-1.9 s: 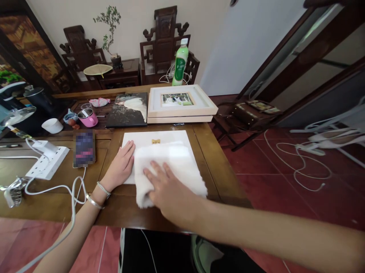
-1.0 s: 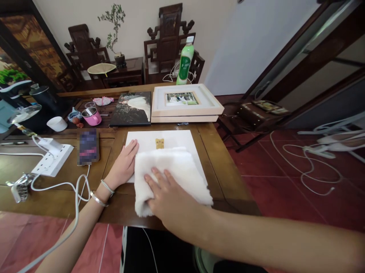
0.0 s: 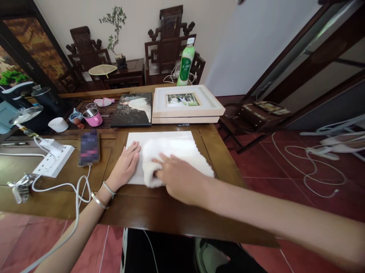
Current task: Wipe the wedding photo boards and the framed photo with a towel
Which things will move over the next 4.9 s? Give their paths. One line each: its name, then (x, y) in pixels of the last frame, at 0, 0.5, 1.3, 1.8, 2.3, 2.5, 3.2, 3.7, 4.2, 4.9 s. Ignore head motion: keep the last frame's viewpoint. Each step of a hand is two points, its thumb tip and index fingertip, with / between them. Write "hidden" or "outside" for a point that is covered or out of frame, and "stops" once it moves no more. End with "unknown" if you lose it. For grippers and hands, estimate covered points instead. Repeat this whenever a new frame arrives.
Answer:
white fluffy towel: (174, 161) (145, 134) (209, 178) (191, 132) (204, 175) (192, 145) (211, 186) (189, 132) (205, 181) (192, 168)
right hand: (167, 179)/(156, 178) (138, 142)/(132, 143) (213, 198)/(189, 202) (194, 146)/(178, 148) (223, 196)/(201, 204) (205, 161)/(190, 166) (217, 210)/(193, 214) (194, 148)/(178, 150) (223, 204)/(200, 213) (187, 195)/(171, 188)

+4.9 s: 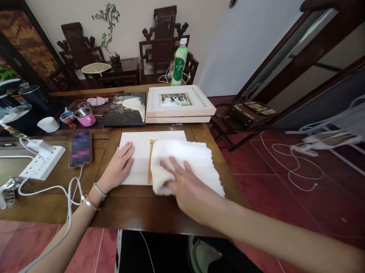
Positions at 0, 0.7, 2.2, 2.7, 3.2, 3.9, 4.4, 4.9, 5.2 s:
white fluffy towel: (184, 167) (172, 147) (163, 146) (168, 179) (162, 141) (161, 141) (159, 172) (145, 138) (155, 133)
left hand: (133, 159)/(137, 148) (133, 159)/(137, 148) (133, 155)/(138, 145) (132, 156)/(139, 144) (133, 156)/(138, 145) (133, 156)/(137, 144) (126, 150)/(129, 137) (135, 158)/(141, 147) (135, 157)/(136, 146)
right hand: (179, 194)/(164, 188) (168, 166)/(152, 162) (160, 162)/(146, 160) (161, 205)/(148, 198) (155, 158)/(145, 153) (155, 155)/(143, 151) (156, 198)/(144, 195) (140, 146)/(132, 149) (143, 137)/(142, 142)

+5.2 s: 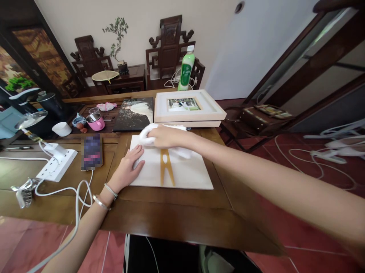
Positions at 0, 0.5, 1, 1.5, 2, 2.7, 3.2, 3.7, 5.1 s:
white fluffy towel: (164, 138) (195, 141) (204, 156) (201, 154) (205, 158) (197, 135) (216, 189) (198, 148) (185, 189)
right hand: (152, 142)/(151, 147) (204, 153)/(189, 156) (210, 174)/(194, 180) (207, 176)/(189, 177) (213, 181)/(195, 184) (191, 141)/(185, 146) (232, 210)/(213, 221) (202, 165)/(186, 168) (176, 217)/(162, 207)

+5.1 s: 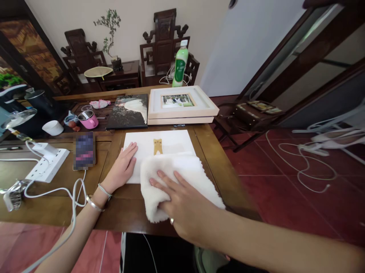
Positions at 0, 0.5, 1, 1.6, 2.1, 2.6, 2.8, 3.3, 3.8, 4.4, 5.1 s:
white fluffy towel: (178, 185) (168, 140) (170, 177) (164, 167) (164, 143) (157, 178) (166, 160) (140, 137) (183, 137) (193, 154) (201, 166)
right hand: (168, 214)/(155, 204) (163, 155)/(151, 154) (166, 199)/(151, 195) (152, 191)/(144, 186) (154, 157)/(144, 154) (160, 202)/(145, 205) (172, 181)/(156, 185) (131, 139)/(129, 143) (175, 136)/(173, 139) (203, 173)/(188, 176) (209, 188)/(192, 194)

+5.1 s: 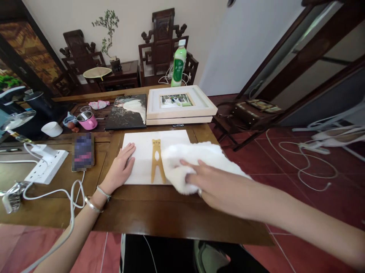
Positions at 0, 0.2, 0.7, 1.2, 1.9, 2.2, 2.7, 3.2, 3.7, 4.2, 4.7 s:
white fluffy towel: (200, 166) (204, 186) (184, 135) (205, 188) (173, 169) (172, 172) (161, 156) (162, 153) (158, 175) (140, 137) (189, 139)
right hand: (207, 188)/(191, 194) (218, 214)/(200, 225) (186, 145)/(179, 149) (218, 211)/(192, 214) (169, 193)/(153, 186) (172, 194)/(151, 187) (147, 175)/(144, 172) (155, 169)/(143, 164) (149, 197)/(138, 193) (132, 141)/(128, 144) (184, 143)/(178, 145)

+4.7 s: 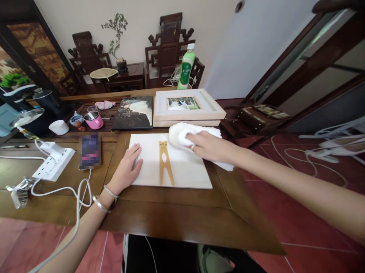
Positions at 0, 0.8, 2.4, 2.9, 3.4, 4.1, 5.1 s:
white fluffy towel: (198, 142) (181, 141) hidden (228, 170) (246, 130) (199, 177) (199, 177)
white wedding photo board with a couple portrait: (167, 159) (167, 159) hidden (177, 186) (146, 150) (113, 112) (115, 103)
left hand: (143, 160)/(144, 148) (143, 159)/(145, 148) (153, 194)/(150, 170) (164, 222)/(167, 192) unknown
right hand: (193, 145)/(187, 147) (172, 154)/(162, 151) unknown

